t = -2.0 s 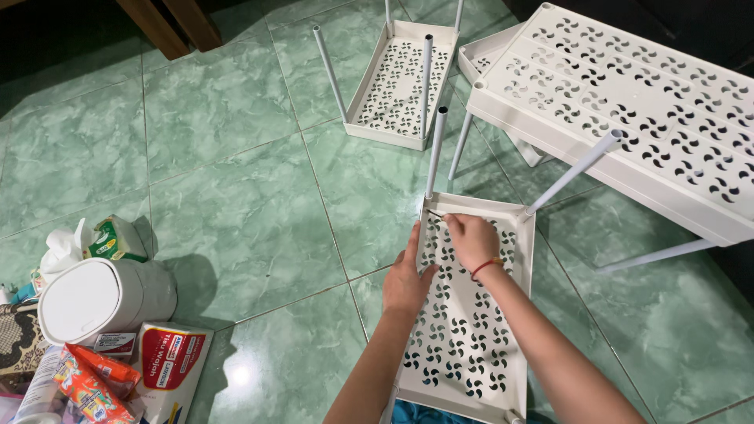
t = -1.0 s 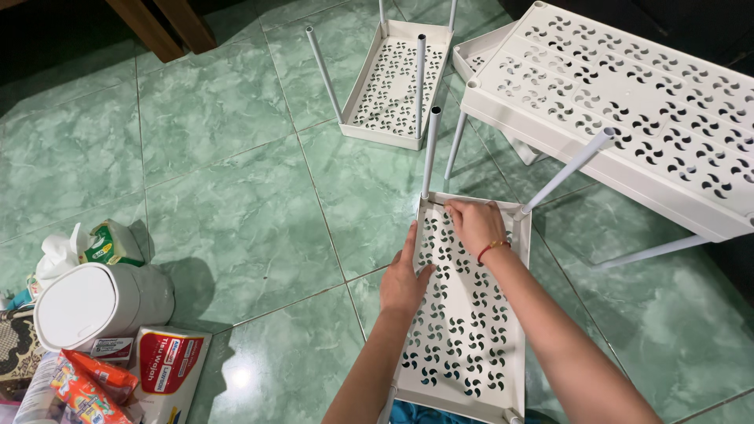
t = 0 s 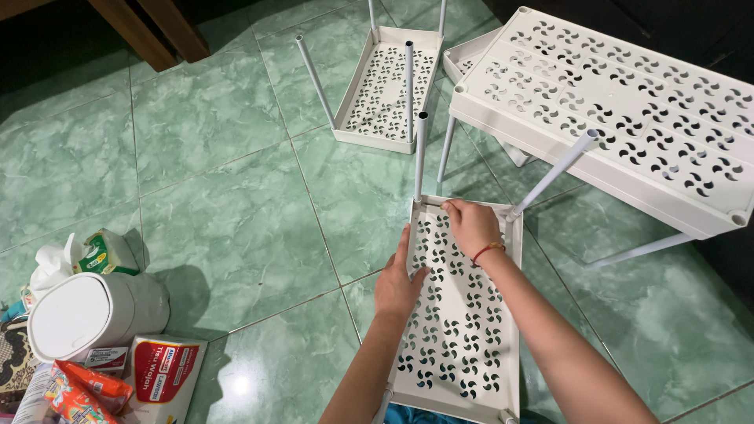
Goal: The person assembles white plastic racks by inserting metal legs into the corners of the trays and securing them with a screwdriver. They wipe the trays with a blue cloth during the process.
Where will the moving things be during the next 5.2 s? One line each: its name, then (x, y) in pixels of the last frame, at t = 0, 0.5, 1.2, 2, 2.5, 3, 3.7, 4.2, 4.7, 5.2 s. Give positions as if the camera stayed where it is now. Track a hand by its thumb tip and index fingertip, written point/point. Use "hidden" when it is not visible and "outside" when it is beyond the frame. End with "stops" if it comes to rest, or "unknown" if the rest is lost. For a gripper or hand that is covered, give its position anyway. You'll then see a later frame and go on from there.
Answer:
small screwdriver: (439, 206) (441, 209) (430, 213) (430, 216) (431, 218) (431, 213) (428, 224) (432, 226) (432, 208) (433, 207)
right hand: (445, 206)/(445, 207) (449, 207)/(448, 208) (435, 220)/(434, 212) (439, 219)/(435, 215) (438, 218)/(437, 216) (436, 218)/(435, 217) (430, 219)/(435, 229) (436, 225)/(438, 228) (437, 215)/(437, 209) (439, 211)/(438, 208)

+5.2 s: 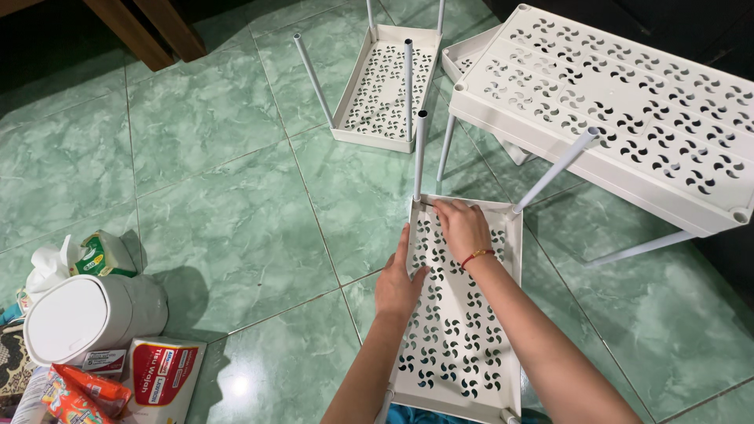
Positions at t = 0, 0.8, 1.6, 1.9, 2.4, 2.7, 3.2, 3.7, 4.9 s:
white plastic tray with metal legs: (457, 307) (457, 307) (455, 305) (456, 311) (463, 297) (482, 314) (481, 308) (486, 312) (487, 310)
small screwdriver: (431, 205) (428, 211) (472, 247) (487, 268) (464, 308) (463, 297) (400, 271) (410, 262) (411, 260)
blue cloth: (416, 415) (416, 415) (416, 415) (416, 415) (358, 390) (319, 365) stops
left hand: (429, 271)/(403, 223) (429, 271)/(403, 223) (353, 408)/(384, 354) outside/(388, 398) (354, 284)/(356, 273) (389, 256)/(379, 228) (386, 281)/(382, 251) (388, 282)/(384, 252) (393, 284)/(384, 252)
right hand: (438, 209)/(437, 206) (432, 211)/(434, 212) (484, 255)/(477, 246) (498, 272)/(490, 265) (480, 313)/(471, 303) (465, 307)/(460, 294) (407, 280)/(406, 271) (412, 256)/(416, 266) (418, 262)/(418, 264)

